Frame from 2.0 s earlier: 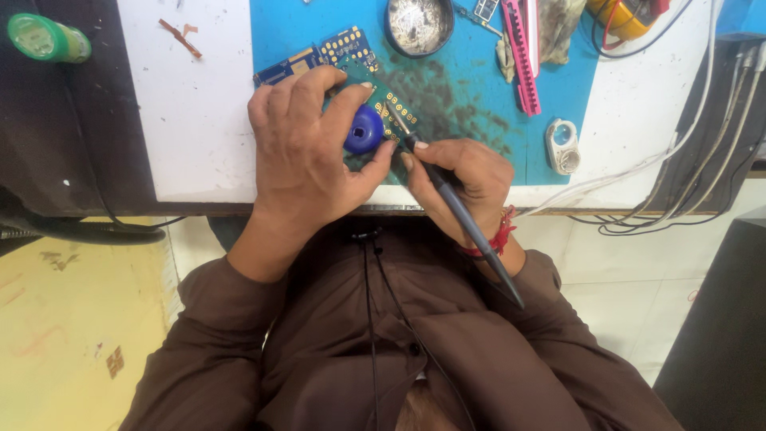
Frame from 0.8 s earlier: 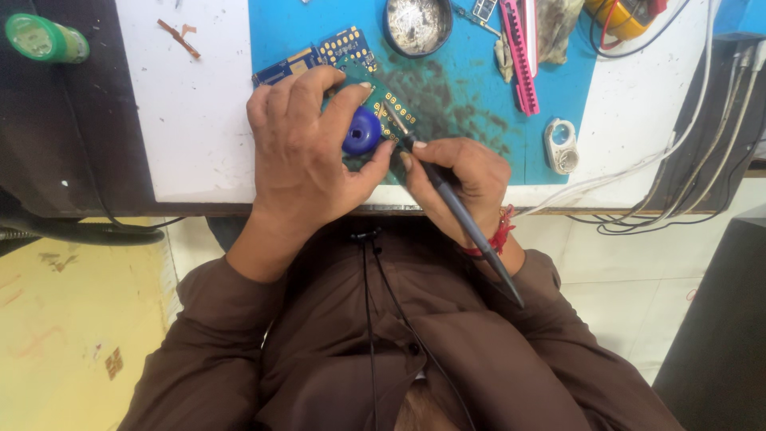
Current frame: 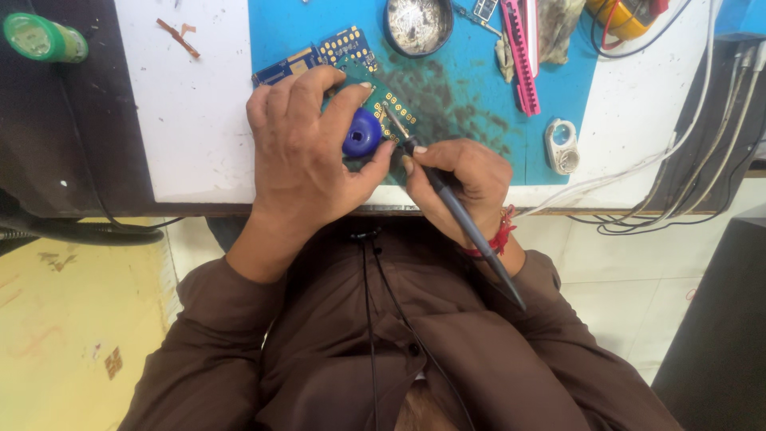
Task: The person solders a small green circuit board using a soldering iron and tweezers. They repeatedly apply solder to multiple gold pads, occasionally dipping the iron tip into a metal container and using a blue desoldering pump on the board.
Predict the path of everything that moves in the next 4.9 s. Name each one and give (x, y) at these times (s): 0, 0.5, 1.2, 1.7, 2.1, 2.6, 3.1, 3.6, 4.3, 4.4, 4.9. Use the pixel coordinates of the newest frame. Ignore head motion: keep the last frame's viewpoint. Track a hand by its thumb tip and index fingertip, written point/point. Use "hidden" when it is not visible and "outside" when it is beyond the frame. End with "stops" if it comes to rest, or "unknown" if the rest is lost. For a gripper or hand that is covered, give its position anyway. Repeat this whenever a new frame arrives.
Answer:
black soldering iron: (450, 201) (460, 183) (456, 190) (453, 191) stops
right hand: (407, 161)/(422, 152) (419, 153)/(436, 140) (414, 154)/(432, 147) stops

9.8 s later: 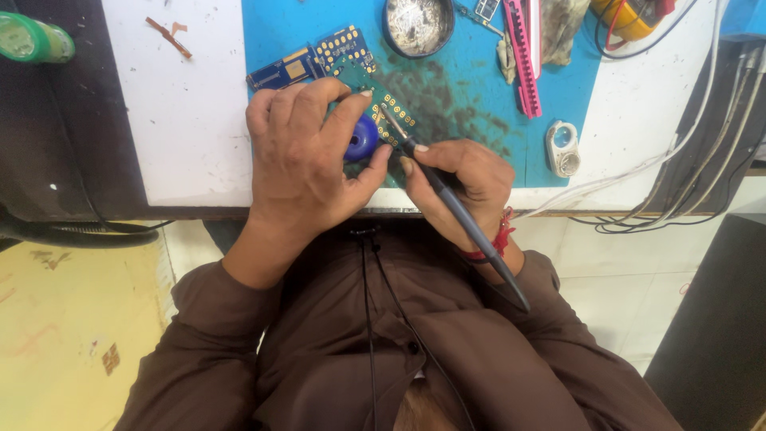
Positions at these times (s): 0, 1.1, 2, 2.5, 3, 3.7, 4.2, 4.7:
black soldering iron: (449, 200) (482, 185) (467, 180) (463, 184) stops
round blue desoldering wick spool: (357, 138) (251, 69) (229, 59) stops
left hand: (381, 149)/(363, 100) (270, 95)/(242, 67) (371, 133)/(362, 109) stops
right hand: (409, 164)/(424, 154) (447, 143)/(458, 137) (427, 149)/(443, 140) (421, 151)/(439, 144) stops

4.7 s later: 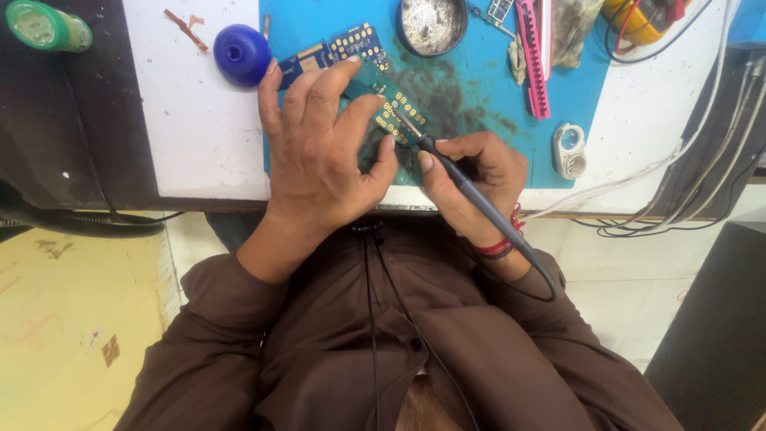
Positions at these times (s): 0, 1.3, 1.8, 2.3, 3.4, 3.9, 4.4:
green circuit board: (388, 103) (385, 103) (385, 102) (387, 103) (372, 168) stops
left hand: (384, 140)/(367, 108) (383, 139)/(366, 107) (382, 138)/(370, 102) (384, 138)/(368, 104) (423, 314)/(430, 241) (347, 288)/(342, 259) (259, 239)/(210, 196)

